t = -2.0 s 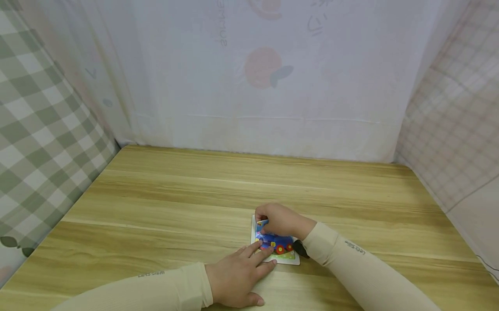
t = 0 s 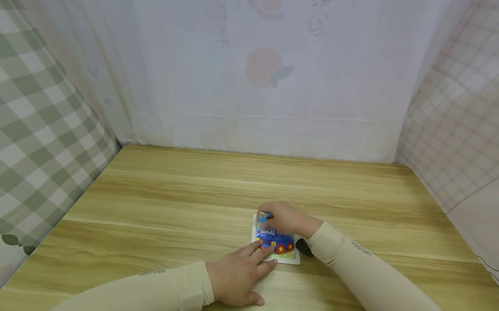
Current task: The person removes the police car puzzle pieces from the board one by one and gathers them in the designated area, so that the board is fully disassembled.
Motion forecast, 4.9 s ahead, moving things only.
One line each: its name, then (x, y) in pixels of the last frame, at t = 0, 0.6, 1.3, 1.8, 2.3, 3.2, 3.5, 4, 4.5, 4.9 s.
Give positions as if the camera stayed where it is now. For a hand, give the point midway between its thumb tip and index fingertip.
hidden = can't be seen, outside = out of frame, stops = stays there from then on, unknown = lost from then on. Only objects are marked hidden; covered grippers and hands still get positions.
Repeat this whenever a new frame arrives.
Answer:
blue corner puzzle piece with rainbow: (265, 218) (286, 210) (311, 215) (317, 223) (316, 224) (315, 225) (315, 227) hidden hidden hidden
right hand: (266, 226) (287, 214) (313, 216) (319, 225) (319, 227) (319, 227) (317, 223) (294, 215) (278, 223) (276, 226)

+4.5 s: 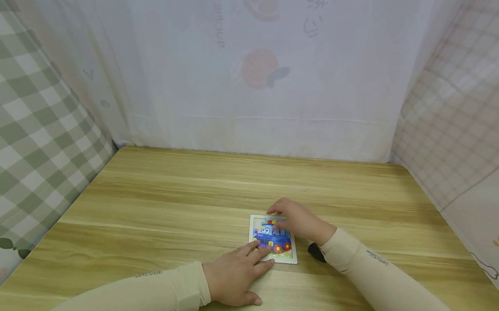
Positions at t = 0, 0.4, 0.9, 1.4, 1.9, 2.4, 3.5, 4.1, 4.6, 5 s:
puzzle piece with siren lights: (271, 223) (271, 223) (270, 223) (270, 222) (270, 221) (270, 222) (270, 222) (269, 221) (271, 214) (279, 209)
right hand: (275, 223) (273, 226) (273, 228) (273, 227) (274, 226) (275, 226) (273, 229) (272, 231) (274, 221) (281, 211)

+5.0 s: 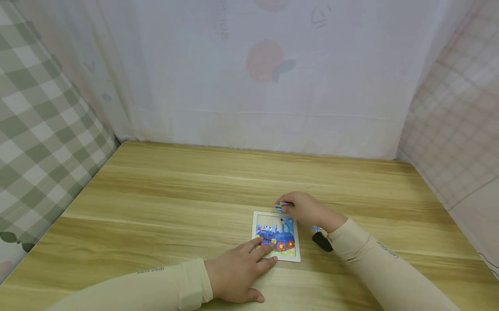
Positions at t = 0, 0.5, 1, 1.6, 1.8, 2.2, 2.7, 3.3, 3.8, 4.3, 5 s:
puzzle piece with siren lights: (283, 206) (302, 203) (323, 207) (333, 218) (336, 222) (336, 224) (336, 225) stops
right hand: (284, 209) (306, 205) (327, 209) (336, 221) (338, 224) (339, 226) (338, 227) (338, 228) (338, 228) (332, 214) (299, 221)

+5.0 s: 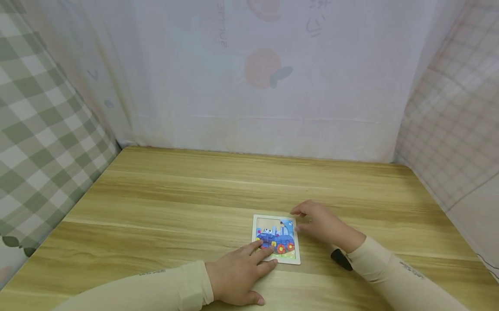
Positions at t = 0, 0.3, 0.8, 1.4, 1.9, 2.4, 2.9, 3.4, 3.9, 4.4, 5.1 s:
blue corner puzzle piece with cloud: (288, 225) (288, 225) (287, 225) (287, 224) (286, 225) (287, 224) (287, 220) (301, 211) (327, 206) (348, 210) (360, 226)
right hand: (299, 223) (292, 227) (290, 230) (291, 231) (289, 231) (289, 231) (289, 225) (302, 214) (327, 208) (349, 211) (363, 227)

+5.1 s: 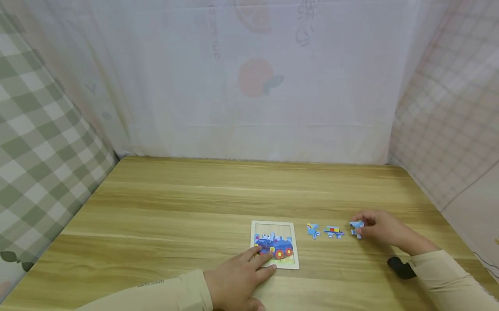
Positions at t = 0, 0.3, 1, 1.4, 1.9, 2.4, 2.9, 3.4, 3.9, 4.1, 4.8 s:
right hand: (361, 229) (361, 232) (360, 233) (360, 232) (360, 232) (350, 222) (310, 216) (282, 226) (268, 236) (267, 237) (264, 243)

